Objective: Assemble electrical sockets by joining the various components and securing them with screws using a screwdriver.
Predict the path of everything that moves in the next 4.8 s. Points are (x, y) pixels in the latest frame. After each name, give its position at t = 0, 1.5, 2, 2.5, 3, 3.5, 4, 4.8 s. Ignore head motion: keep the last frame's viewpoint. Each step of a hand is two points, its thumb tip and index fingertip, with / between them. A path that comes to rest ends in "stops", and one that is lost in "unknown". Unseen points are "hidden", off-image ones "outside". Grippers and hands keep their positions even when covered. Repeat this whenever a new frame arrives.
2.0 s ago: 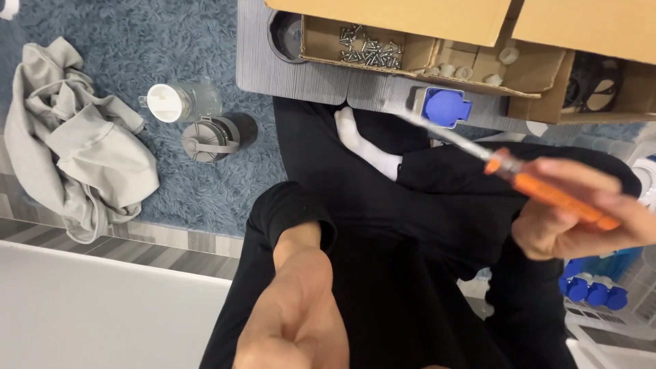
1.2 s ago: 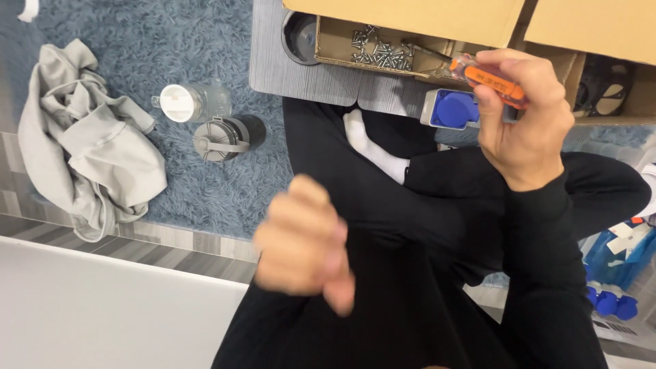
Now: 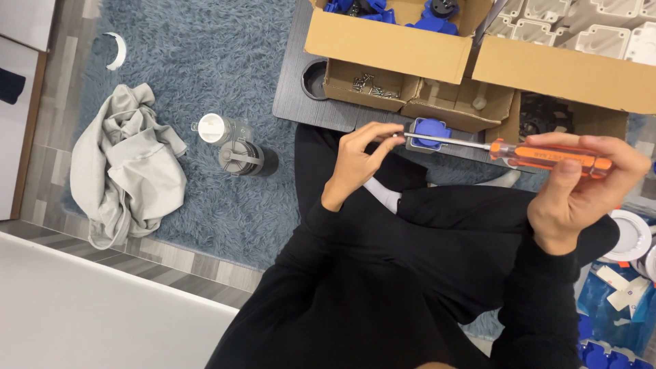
orange-handled screwdriver: (507, 153) (508, 136) (495, 119) (484, 103) (487, 90) (486, 89) (485, 91) (480, 95)
small silver screw: (399, 134) (420, 164) (430, 147) (442, 128) (435, 127) hidden hidden hidden
left hand: (401, 140)/(404, 129) (434, 171)/(430, 159) (442, 161)/(430, 137) (436, 156)/(427, 139) (430, 151)/(424, 134) stops
right hand: (575, 158)/(587, 142) (526, 134)/(580, 89) unknown

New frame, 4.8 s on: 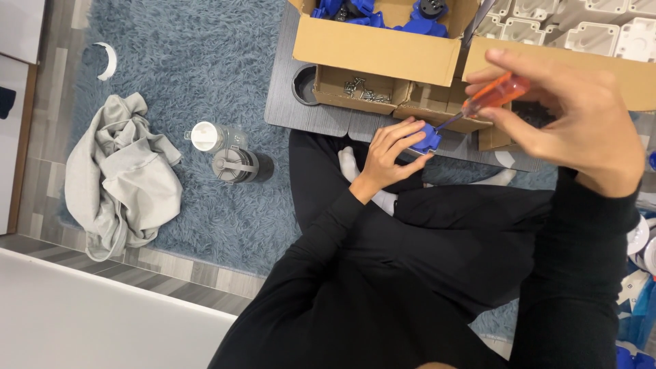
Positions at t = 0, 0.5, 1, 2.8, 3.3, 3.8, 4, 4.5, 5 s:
right hand: (485, 112)/(488, 52) (446, 87)/(499, 49) (498, 116)/(504, 42) unknown

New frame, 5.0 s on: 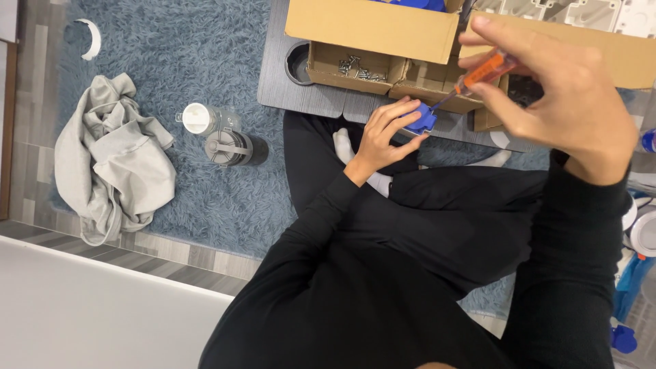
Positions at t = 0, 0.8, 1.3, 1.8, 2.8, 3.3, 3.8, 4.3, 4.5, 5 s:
orange-handled screwdriver: (474, 78) (476, 82) (488, 80) (517, 95) (446, 84) (489, 118) (476, 159) (478, 164) (481, 167) (497, 160)
socket box with blue cap: (418, 119) (420, 118) (423, 121) (425, 125) (426, 131) (417, 116) stops
small silver screw: hidden hidden hidden hidden hidden (384, 89) (383, 140) (390, 149) (392, 157) (402, 167)
left hand: (426, 133)/(420, 114) (429, 131)/(422, 113) (433, 135)/(425, 117) (434, 136)/(426, 119) (436, 143)/(430, 125) (383, 124)/(380, 101) (384, 144)/(389, 134) (388, 151)/(393, 146) (390, 160)/(394, 155) (403, 173)/(406, 165)
right hand: (472, 80)/(477, 17) (483, 86)/(487, 15) (467, 68)/(519, 35) (544, 87)/(550, 77) (466, 90)/(493, 82) (527, 122)/(556, 125) (509, 162)/(534, 160) (514, 167)/(538, 164) (513, 169)/(544, 163) (529, 161)/(601, 135)

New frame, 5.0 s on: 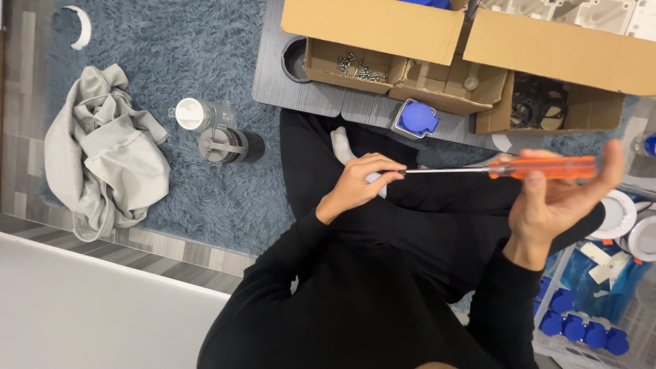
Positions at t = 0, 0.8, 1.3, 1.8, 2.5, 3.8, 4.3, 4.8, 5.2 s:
orange-handled screwdriver: (500, 168) (516, 131) (482, 120) (491, 117) (482, 118) (486, 116) (477, 121) (478, 110) (470, 120)
small silver screw: (401, 171) (427, 142) (422, 136) hidden hidden hidden hidden hidden hidden
left hand: (402, 177)/(405, 169) (430, 150)/(427, 128) (430, 136)/(426, 125) stops
right hand: (534, 170)/(613, 147) (541, 129)/(555, 117) (496, 123)/(537, 82) (451, 110)/(533, 71) (461, 112)/(511, 71) (441, 103)/(515, 64) (477, 131)/(502, 69) (435, 109)/(497, 67) (481, 125)/(487, 64)

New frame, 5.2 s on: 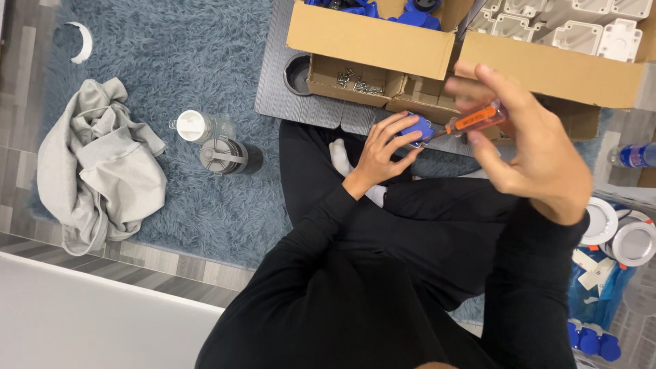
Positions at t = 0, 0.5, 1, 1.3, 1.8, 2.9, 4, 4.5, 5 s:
orange-handled screwdriver: (464, 123) (467, 117) (465, 121) (461, 121) (465, 123) (454, 108) (451, 109) (466, 115) (474, 115)
left hand: (421, 146)/(420, 134) (420, 146)/(421, 133) (421, 145)/(421, 132) (421, 145)/(421, 132) (422, 146)/(423, 134) (427, 155)/(427, 144) (423, 146)/(416, 126) (377, 87)/(369, 69) (378, 81)/(377, 74)
right hand: (474, 129)/(479, 71) (440, 113)/(483, 81) (463, 131)/(470, 70) (457, 128)/(469, 79) (450, 132)/(475, 83) (470, 113)/(518, 106) (463, 117)/(495, 112) (492, 123)/(526, 123) (505, 124)/(537, 125)

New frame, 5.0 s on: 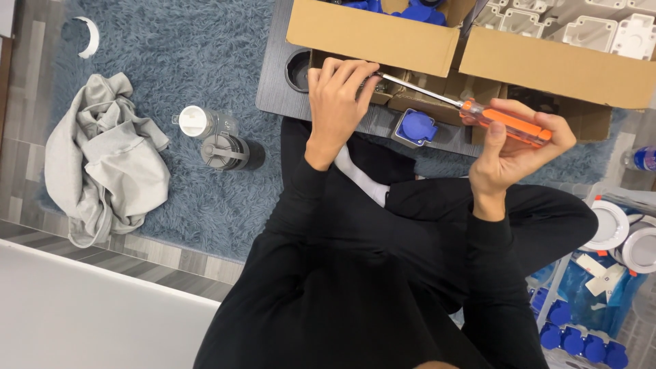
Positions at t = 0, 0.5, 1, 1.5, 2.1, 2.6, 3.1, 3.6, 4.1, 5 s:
orange-handled screwdriver: (472, 110) (483, 114) (491, 146) (434, 161) (366, 130) (374, 107) (383, 107) (411, 117) (431, 113) (434, 108)
socket box with blue cap: (414, 128) (414, 128) (414, 128) (414, 128) (414, 128) (413, 136) (415, 137) (417, 141) stops
small silver screw: (376, 73) (382, 76) (389, 132) (386, 142) (381, 158) (391, 141) (399, 142) hidden hidden hidden
left hand: (376, 75)/(376, 68) (386, 79)/(381, 74) (392, 137)/(386, 130) (420, 180)/(429, 154) (380, 141)/(358, 104) (386, 114)/(359, 84) (393, 115)/(368, 87) (431, 144)/(417, 96) (422, 106)/(456, 89) (439, 115)/(456, 86)
right hand: (503, 119)/(536, 120) (521, 125)/(557, 125) (526, 149)/(565, 140) (415, 167)/(435, 139) (407, 154)/(433, 129) (403, 154)/(432, 136) (407, 154)/(433, 138) stops

